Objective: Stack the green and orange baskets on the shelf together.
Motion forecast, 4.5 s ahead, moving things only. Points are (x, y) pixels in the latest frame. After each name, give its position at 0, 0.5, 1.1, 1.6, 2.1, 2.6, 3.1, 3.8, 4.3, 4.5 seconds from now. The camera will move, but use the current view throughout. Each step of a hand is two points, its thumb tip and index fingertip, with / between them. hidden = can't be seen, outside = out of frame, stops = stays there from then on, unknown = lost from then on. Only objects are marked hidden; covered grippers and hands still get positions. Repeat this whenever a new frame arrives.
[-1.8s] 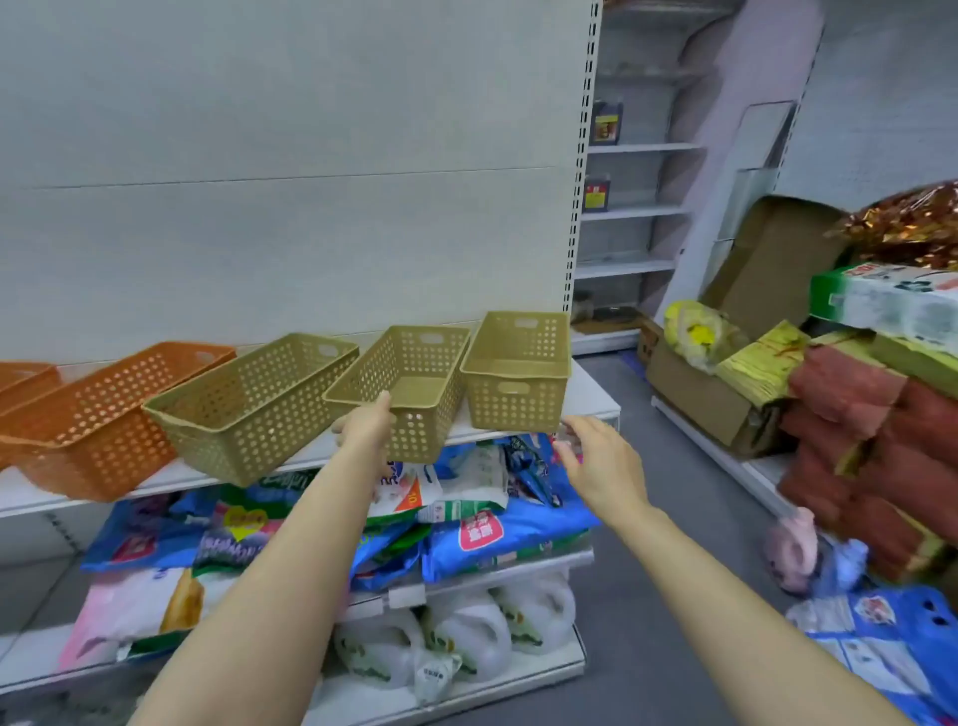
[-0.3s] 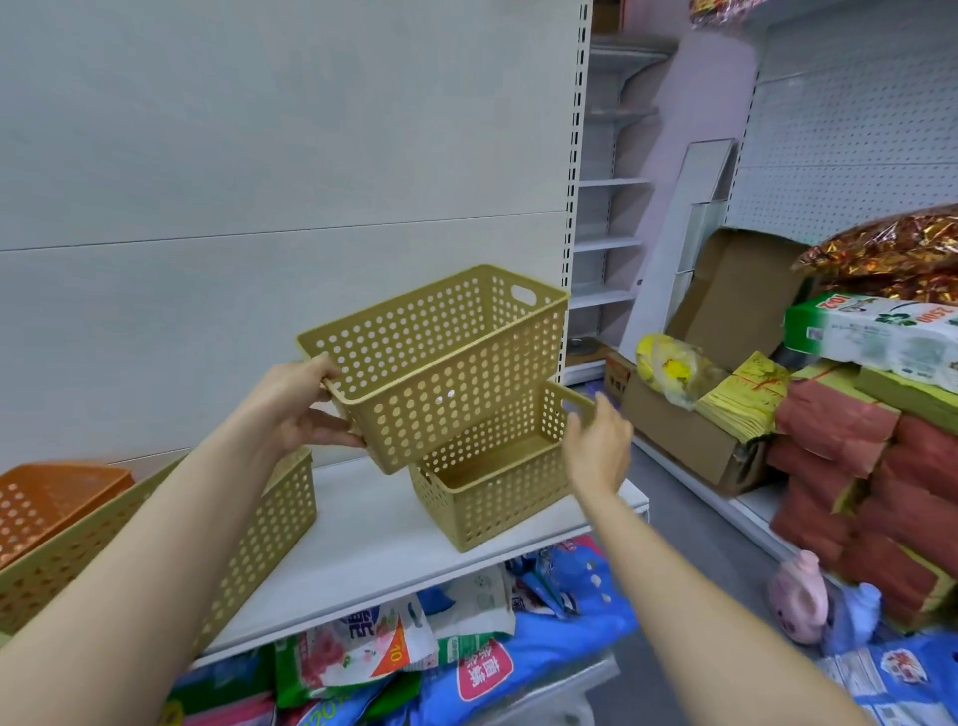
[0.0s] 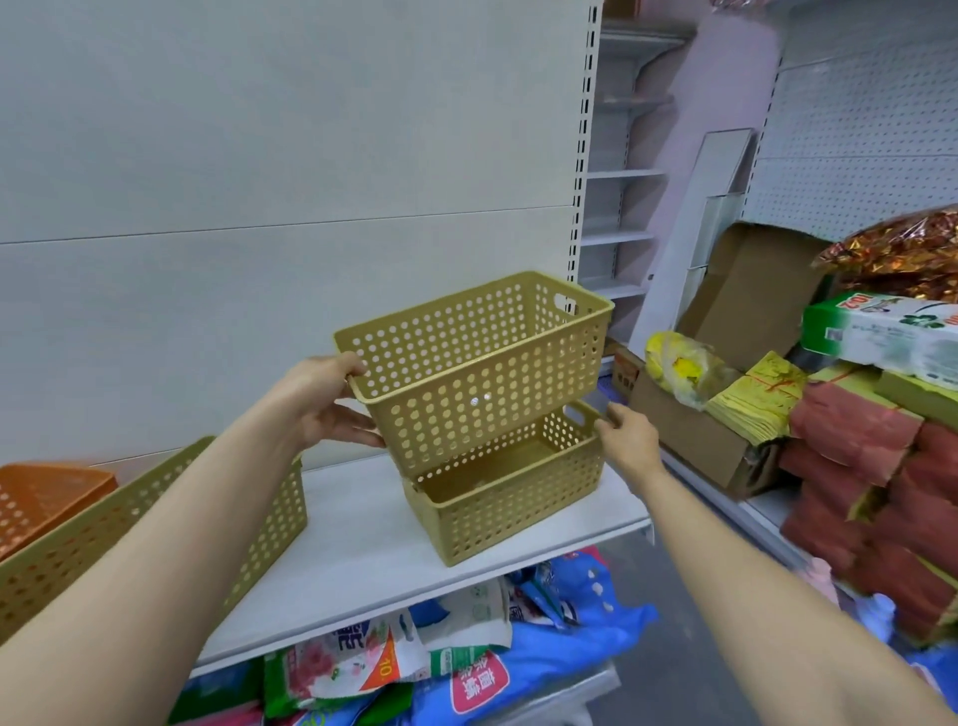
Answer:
green perforated basket: (506, 491) (491, 504) stops
green perforated basket: (476, 367) (482, 407) (486, 443) (476, 455) stops
green perforated basket: (120, 539) (120, 539) (120, 539) (120, 539) outside outside outside (588, 383) (652, 346) (553, 317)
orange perforated basket: (45, 501) (45, 501) (45, 501) (45, 501) (45, 501) outside outside (390, 349) (455, 411) (441, 416)
left hand: (366, 371)/(378, 381) (375, 392)/(392, 405) (407, 445)/(388, 437) (397, 438)/(352, 409) (95, 603)/outside outside outside (278, 360)/(267, 332) (377, 398)/(358, 379) (390, 405)/(378, 389)
right hand: (602, 420)/(605, 414) (596, 351)/(579, 363) (596, 413)/(590, 407) (574, 409)/(586, 398) (375, 477)/(391, 448) (211, 515)/(272, 483) (247, 507)/(281, 454) (712, 395)/(739, 347) (754, 366)/(797, 319) (657, 335)/(706, 295)

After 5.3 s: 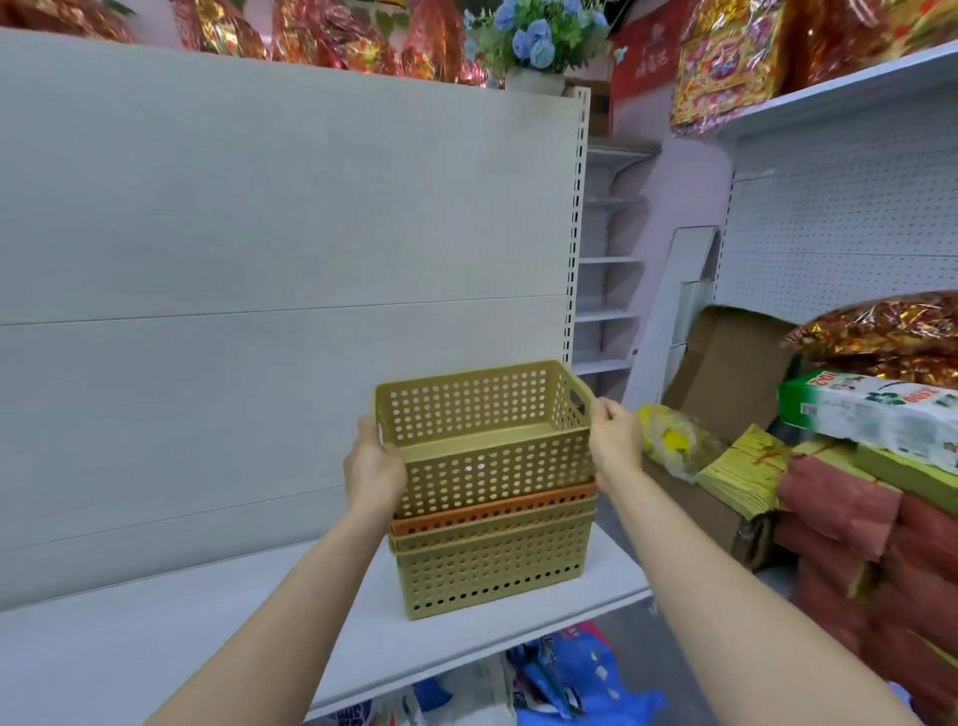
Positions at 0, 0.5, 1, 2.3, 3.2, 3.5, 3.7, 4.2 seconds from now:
green perforated basket: (486, 437) (485, 450) (491, 473) hidden hidden hidden (484, 478) (484, 478)
orange perforated basket: hidden hidden hidden outside outside outside outside (228, 653)
left hand: (377, 444)/(385, 428) (400, 435)/(405, 432) (441, 500)/(423, 476) outside outside outside outside outside
right hand: (599, 399)/(605, 396) (601, 408)/(593, 402) (592, 453)/(594, 446) outside outside outside outside (339, 719)/(372, 649)

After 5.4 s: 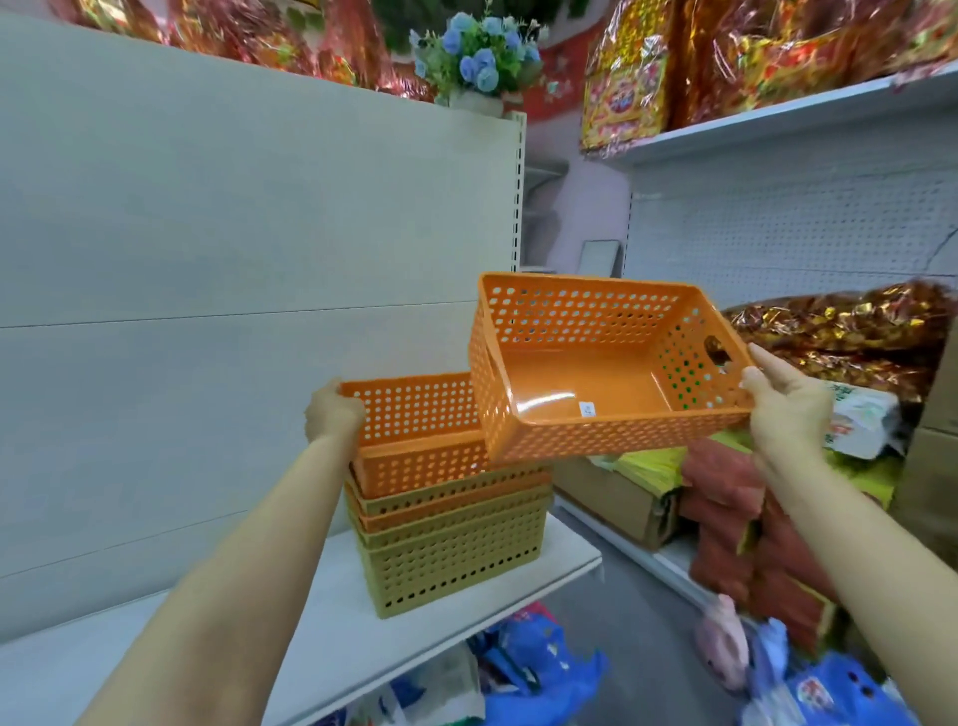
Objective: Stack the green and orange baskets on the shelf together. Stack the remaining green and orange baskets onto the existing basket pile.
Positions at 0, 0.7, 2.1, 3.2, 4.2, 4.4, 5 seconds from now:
orange perforated basket: (606, 368) (447, 423) (340, 484) stops
orange perforated basket: (419, 434) (339, 510) stops
left hand: (348, 407)/(344, 387) (339, 381)/(371, 388) (135, 567)/(77, 502) unknown
right hand: (745, 371)/(750, 348) (528, 390)/(526, 383) (346, 492)/(378, 457) unknown

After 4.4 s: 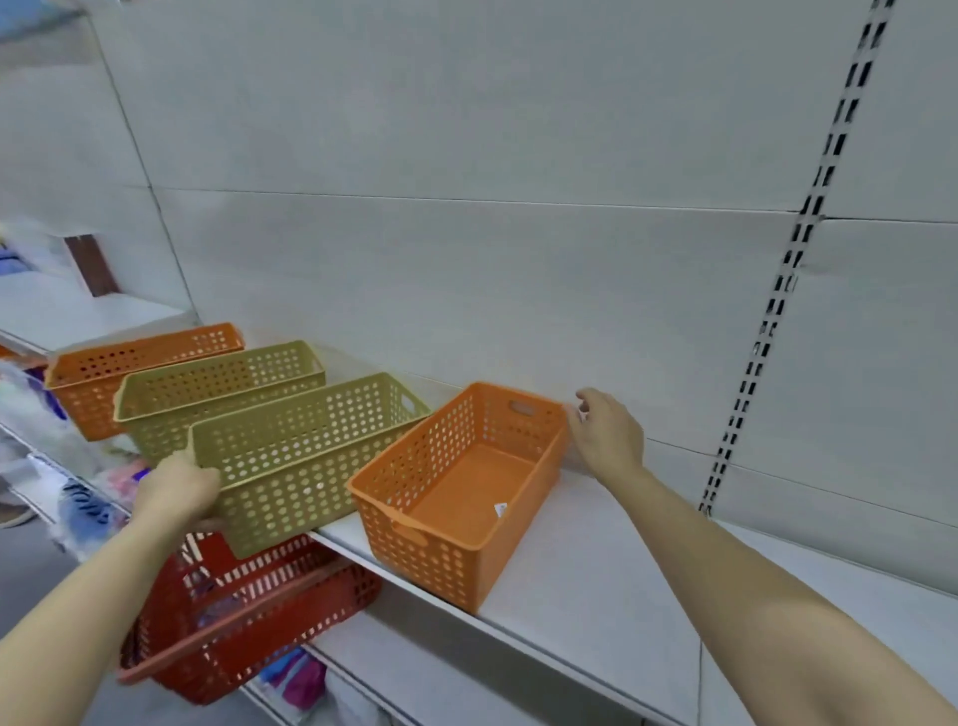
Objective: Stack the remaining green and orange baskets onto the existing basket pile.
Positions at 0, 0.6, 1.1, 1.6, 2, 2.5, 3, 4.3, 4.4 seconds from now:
orange perforated basket: (461, 488) (490, 485) (797, 625) hidden hidden hidden hidden hidden hidden
green perforated basket: (299, 461) (321, 427) (494, 469) outside hidden hidden hidden hidden hidden
left hand: (209, 481)/(207, 478) (234, 464)/(208, 428) (348, 490)/(321, 429) (709, 531)/(693, 439) outside unknown
right hand: (571, 402)/(581, 393) (614, 439)/(597, 425) outside unknown

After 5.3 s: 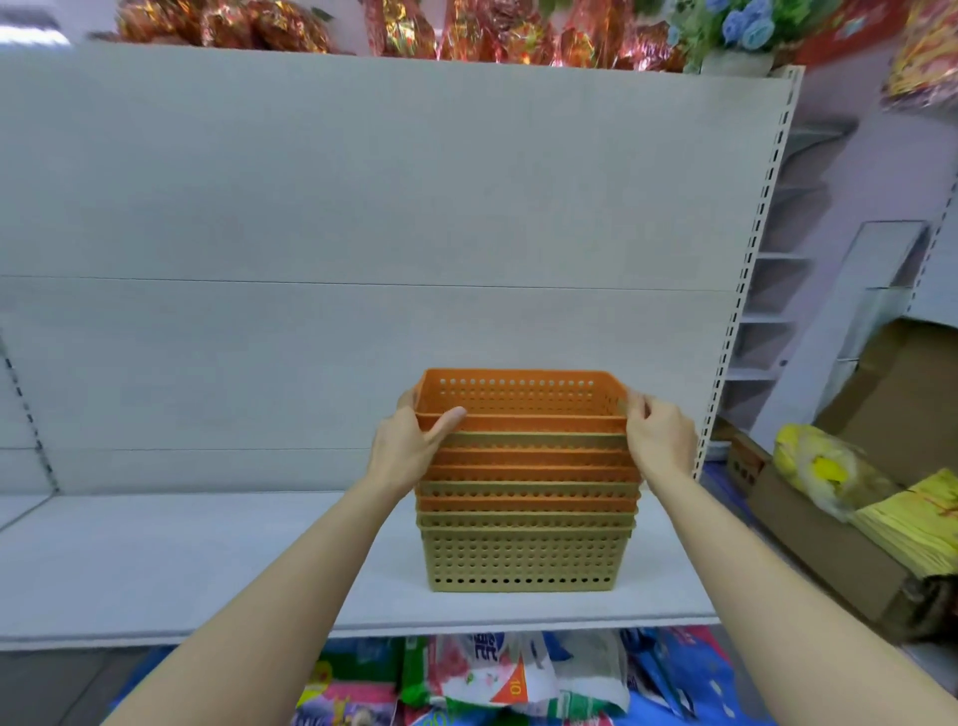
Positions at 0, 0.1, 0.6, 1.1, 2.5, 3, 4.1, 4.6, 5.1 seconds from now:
green perforated basket: hidden hidden outside outside outside outside outside outside (128, 529)
left hand: (463, 403)/(429, 390) (460, 403)/(429, 393) (185, 510)/(152, 480) outside outside outside outside outside outside
right hand: (639, 387)/(632, 409) (630, 389)/(633, 404) (292, 480)/(322, 443) outside outside outside outside outside outside/(14, 538)

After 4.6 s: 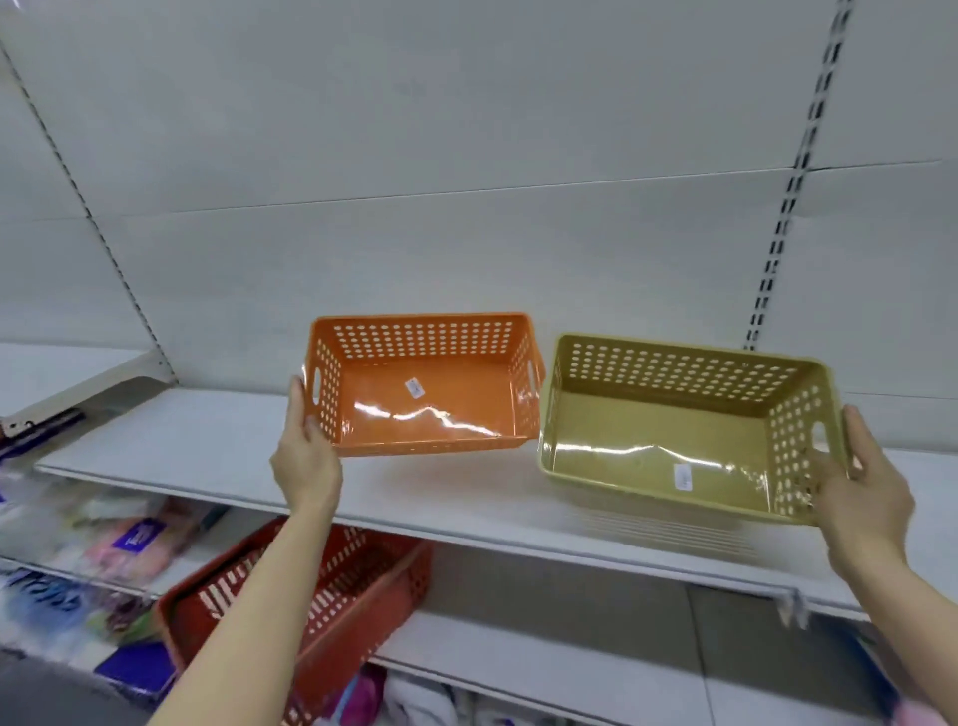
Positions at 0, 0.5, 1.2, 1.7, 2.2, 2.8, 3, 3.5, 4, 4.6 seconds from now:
green perforated basket: (689, 430) outside outside hidden hidden hidden hidden outside outside outside
orange perforated basket: (424, 383) (708, 391) outside outside outside outside outside outside outside outside
left hand: (302, 417)/(290, 379) (570, 415)/(553, 371) outside outside outside outside outside outside outside outside
right hand: (820, 446)/(835, 403) outside unknown

